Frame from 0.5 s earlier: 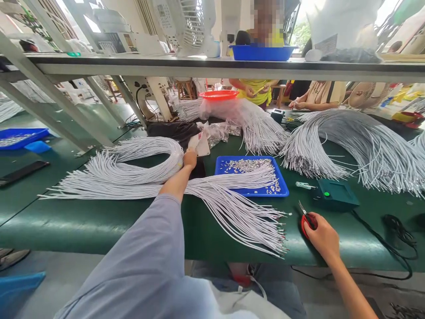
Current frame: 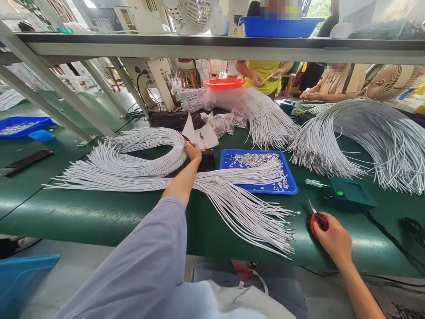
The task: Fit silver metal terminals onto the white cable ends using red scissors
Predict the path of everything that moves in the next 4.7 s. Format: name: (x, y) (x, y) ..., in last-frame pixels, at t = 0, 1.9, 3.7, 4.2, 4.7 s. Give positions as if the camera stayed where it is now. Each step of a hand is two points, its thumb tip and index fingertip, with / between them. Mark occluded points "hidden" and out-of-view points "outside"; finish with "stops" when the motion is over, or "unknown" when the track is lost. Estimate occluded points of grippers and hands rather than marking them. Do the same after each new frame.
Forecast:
left hand: (195, 142)/(191, 142) (207, 150)/(203, 148) unknown

